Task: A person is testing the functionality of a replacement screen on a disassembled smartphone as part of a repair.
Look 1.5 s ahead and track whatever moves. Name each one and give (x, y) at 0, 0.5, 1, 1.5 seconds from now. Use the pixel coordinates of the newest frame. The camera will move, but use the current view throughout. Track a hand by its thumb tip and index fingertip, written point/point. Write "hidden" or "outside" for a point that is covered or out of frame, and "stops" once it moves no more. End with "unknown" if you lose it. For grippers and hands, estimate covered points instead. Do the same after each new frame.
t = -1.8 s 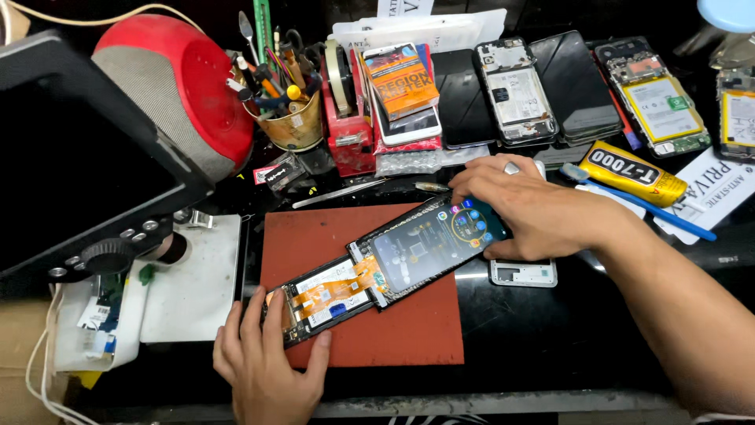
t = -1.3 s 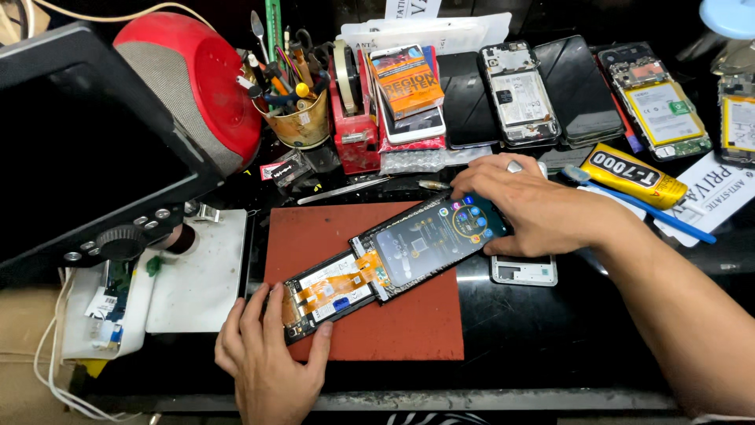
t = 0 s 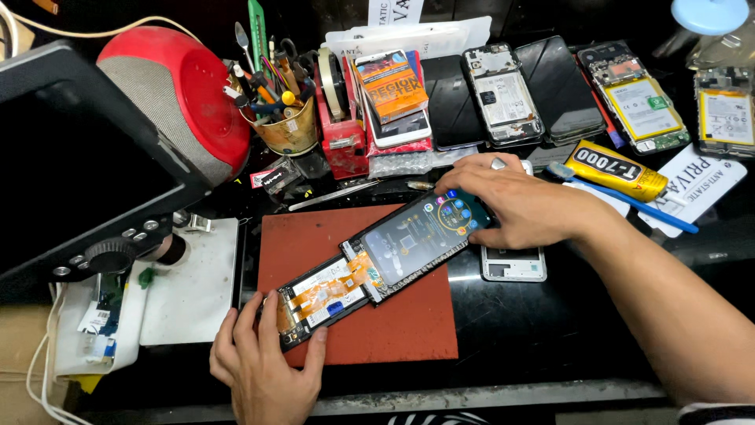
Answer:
replacement phone screen: (416, 242) (406, 250) (391, 260) (373, 270)
opened smartphone body with orange flex cable: (320, 296) (321, 302) (312, 316) (300, 336)
left hand: (322, 331)/(272, 295) (324, 342)/(291, 281) (316, 350)/(286, 288) (311, 375)/(271, 321)
right hand: (477, 242)/(440, 195) (458, 269)/(411, 210) (446, 271)/(392, 218) (433, 276)/(369, 226)

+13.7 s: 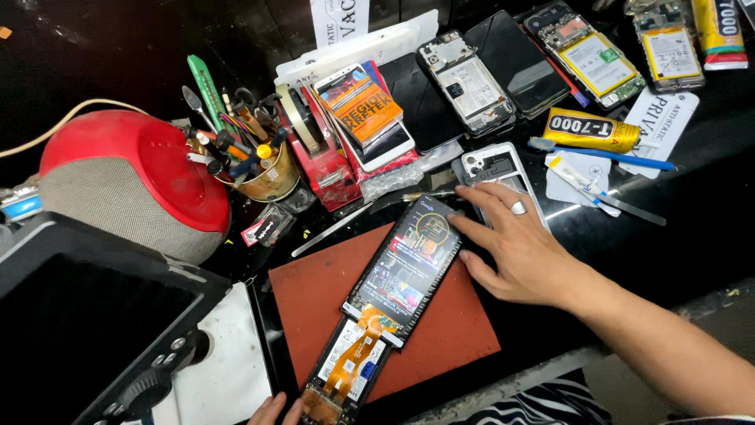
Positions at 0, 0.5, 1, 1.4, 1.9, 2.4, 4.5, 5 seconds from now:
right hand: (463, 255)/(449, 224) (476, 243)/(456, 217) (468, 251)/(448, 227) (443, 274)/(416, 251) (443, 276)/(415, 246) (436, 314)/(407, 287) (452, 250)/(416, 235) (460, 231)/(431, 216)

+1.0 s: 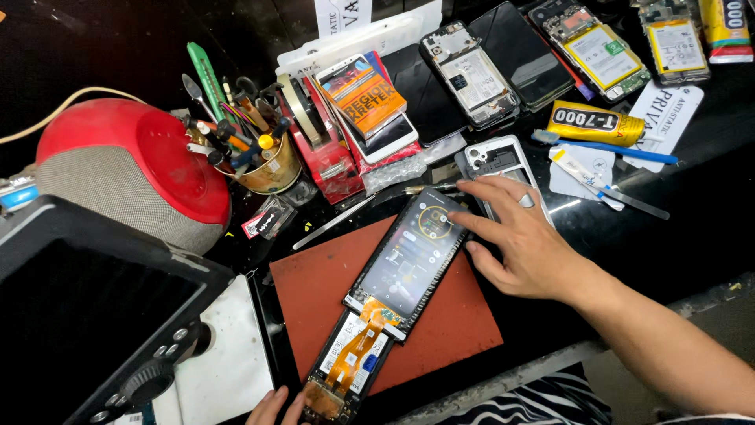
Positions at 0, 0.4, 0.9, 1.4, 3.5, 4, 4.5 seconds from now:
right hand: (472, 243)/(452, 218) (447, 266)/(420, 243) (447, 267)/(419, 237) (439, 306)/(410, 279) (456, 241)/(419, 226) (464, 222)/(435, 207) (459, 237)/(425, 222)

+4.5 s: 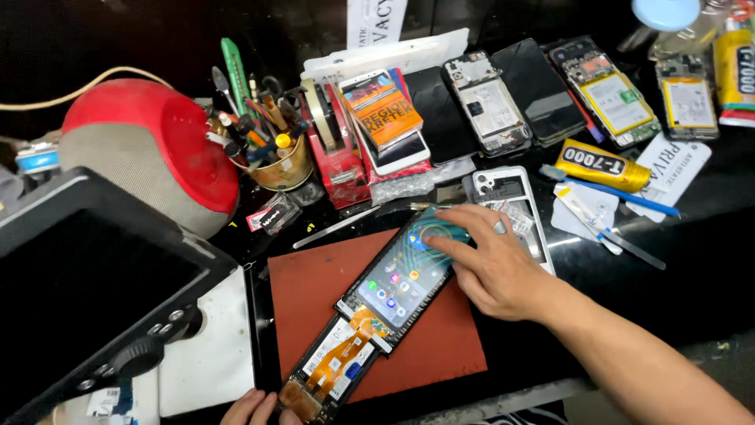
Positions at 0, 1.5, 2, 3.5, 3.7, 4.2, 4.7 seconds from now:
right hand: (458, 260)/(427, 241) (429, 285)/(404, 260) (454, 258)/(428, 234) (416, 325)/(376, 299) (422, 316)/(381, 294) (442, 272)/(406, 249) (442, 270)/(405, 250)

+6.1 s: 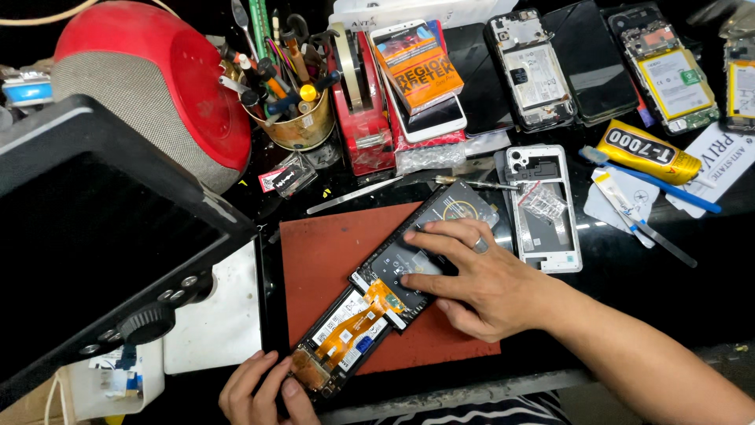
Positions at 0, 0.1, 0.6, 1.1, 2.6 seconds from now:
right hand: (443, 299)/(405, 284) (443, 300)/(407, 287) (474, 271)/(447, 256) (486, 259)/(468, 259) (430, 314)/(407, 298)

